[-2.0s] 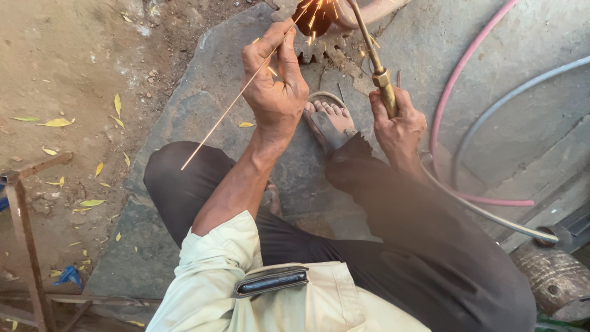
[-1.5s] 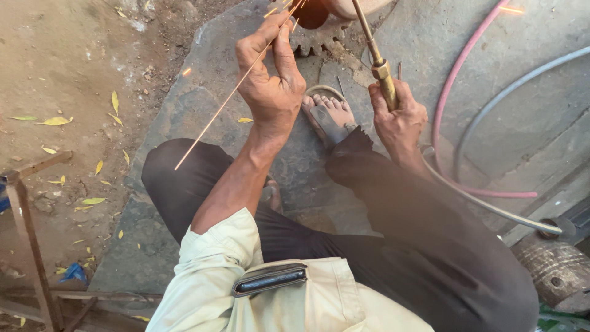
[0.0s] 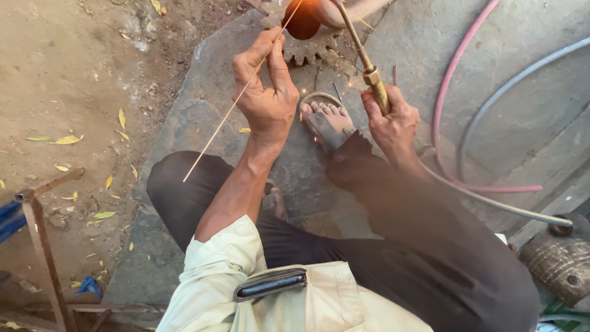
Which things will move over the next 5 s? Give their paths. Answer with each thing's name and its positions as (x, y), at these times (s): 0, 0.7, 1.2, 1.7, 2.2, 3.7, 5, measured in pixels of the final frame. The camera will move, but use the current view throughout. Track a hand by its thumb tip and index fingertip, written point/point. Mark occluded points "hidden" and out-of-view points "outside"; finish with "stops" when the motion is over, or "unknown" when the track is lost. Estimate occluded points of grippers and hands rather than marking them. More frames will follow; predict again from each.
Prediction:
brass gas welding torch: (372, 76) (370, 76) (370, 76) (370, 77) (371, 76) (365, 76) (357, 77)
thin metal filler rod: (242, 91) (238, 96) (242, 93) (215, 86) (230, 102) (265, 109) (255, 101)
left hand: (281, 49)/(272, 45) (277, 51)/(270, 47) (281, 49)/(273, 45) (269, 51)/(251, 44) (274, 56)/(262, 48) (288, 60)/(282, 55) (280, 51)/(277, 43)
right hand: (368, 95)/(372, 90) (366, 95)/(372, 91) (365, 95)/(371, 91) (366, 94)/(376, 88) (367, 92)/(377, 87) (361, 93)/(370, 88) (354, 95)/(361, 92)

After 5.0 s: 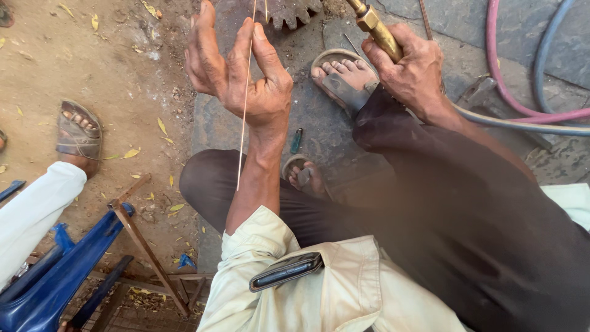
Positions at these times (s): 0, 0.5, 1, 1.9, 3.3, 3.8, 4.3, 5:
brass gas welding torch: (368, 19) (369, 19) (380, 22) (378, 17) (378, 14) stops
thin metal filler rod: (247, 90) (249, 87) (232, 85) (224, 78) (237, 65) (239, 61) (237, 58) (230, 55)
left hand: (258, 27)/(250, 21) (261, 24)/(252, 18) (251, 24)/(239, 14) (246, 34)/(228, 29) (253, 27)/(236, 23) (255, 24)/(239, 19) (254, 22)/(236, 18) (251, 20)/(233, 13)
right hand: (367, 43)/(377, 37) (369, 43)/(379, 38) (379, 49)/(397, 48) (376, 40)/(385, 22) (377, 39)/(387, 25) stops

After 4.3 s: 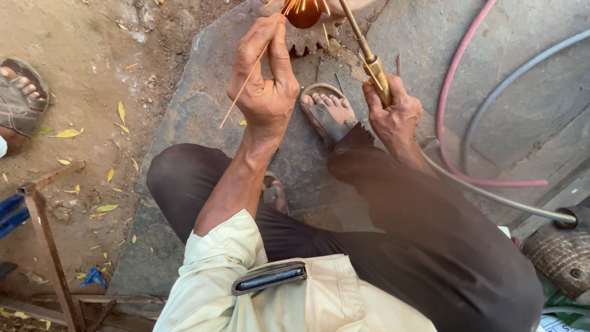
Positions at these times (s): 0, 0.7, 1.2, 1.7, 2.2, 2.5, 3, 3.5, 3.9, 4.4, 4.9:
thin metal filler rod: (257, 61) (249, 57) (232, 52) (236, 52) (242, 47) stops
left hand: (281, 35)/(270, 25) (278, 32)/(267, 21) (263, 26)/(259, 24) (266, 27)/(262, 24) (268, 28)/(262, 23) stops

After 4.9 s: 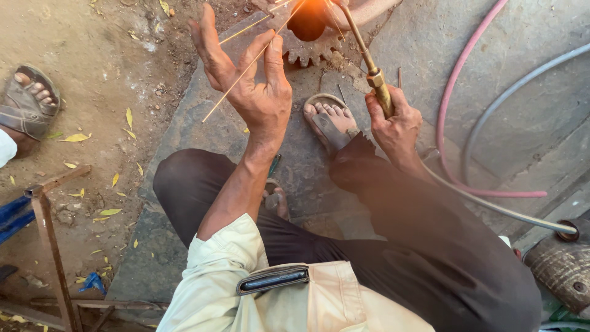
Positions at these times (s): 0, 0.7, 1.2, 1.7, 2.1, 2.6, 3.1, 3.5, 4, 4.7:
brass gas welding torch: (375, 78) (376, 78) (375, 80) (375, 80) (374, 78) (373, 80) (380, 80) (432, 82) (370, 75) (362, 82)
thin metal filler rod: (254, 60) (257, 59) (257, 58) (257, 57) (257, 59) (259, 58) (251, 60) outside outside outside
left hand: (280, 40)/(276, 36) (282, 42)/(277, 36) (282, 40)/(277, 35) (282, 40)/(277, 35) (283, 40)/(278, 34) (284, 40)/(280, 34) (274, 37)/(267, 30) outside outside outside
right hand: (369, 96)/(377, 87) (371, 97)/(377, 88) (370, 98)/(377, 88) (369, 98)/(375, 89) (370, 97)/(375, 88) (369, 99)/(375, 89) (373, 98)/(378, 87) (428, 110)/(448, 99) (368, 99)/(369, 101) (362, 104)/(365, 97)

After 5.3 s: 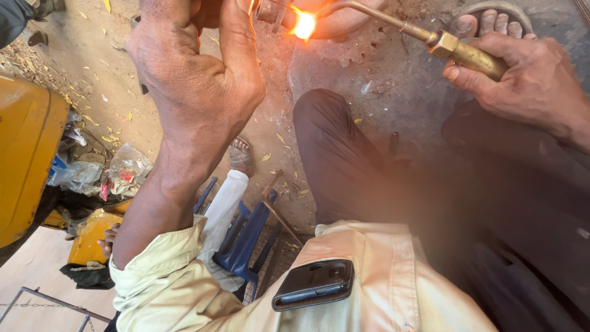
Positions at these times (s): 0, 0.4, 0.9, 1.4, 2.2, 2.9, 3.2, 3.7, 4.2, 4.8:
thin metal filler rod: (267, 2) outside outside (246, 5) (265, 2) outside outside outside (298, 5) (309, 7)
left hand: (232, 9)/outside outside (243, 13)/outside (269, 20)/outside (290, 9)/outside outside outside outside (309, 3)/outside (315, 4)/outside
right hand: (448, 79)/(462, 54) (450, 76)/(461, 50) (451, 75)/(465, 49) (450, 72)/(465, 46) (452, 72)/(469, 47) (454, 74)/(470, 51) (453, 74)/(470, 47) (453, 72)/(471, 48) (453, 71)/(471, 50) (454, 68)/(468, 41)

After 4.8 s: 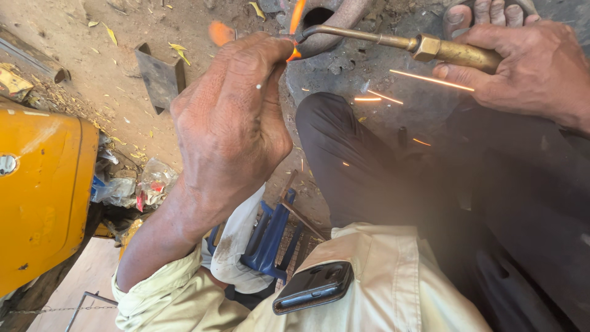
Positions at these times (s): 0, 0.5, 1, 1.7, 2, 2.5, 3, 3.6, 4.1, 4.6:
brass gas welding torch: (426, 47) (427, 46) (428, 48) (422, 52) (421, 53) (419, 50) (413, 51) (415, 52) (418, 50) (421, 49)
thin metal filler rod: (266, 77) (262, 75) (265, 79) (267, 85) (271, 95) (260, 106) (253, 103) (253, 98) (256, 99) (252, 103)
left hand: (275, 68)/(280, 51) (277, 62)/(278, 50) (275, 67)/(282, 53) (271, 75)/(278, 53) (269, 82)/(277, 63) (271, 94)/(271, 76) (253, 97)/(257, 85) (251, 94)/(253, 82) (254, 93)/(255, 84) (251, 98)/(253, 88)
right hand: (442, 77)/(454, 47) (444, 79)/(461, 53) (444, 79)/(458, 53) (439, 83)/(455, 58) (439, 82)/(457, 59) (435, 77)/(451, 59) (428, 78)/(441, 57) (431, 79)/(446, 57) (434, 77)/(448, 56) (436, 75)/(446, 50)

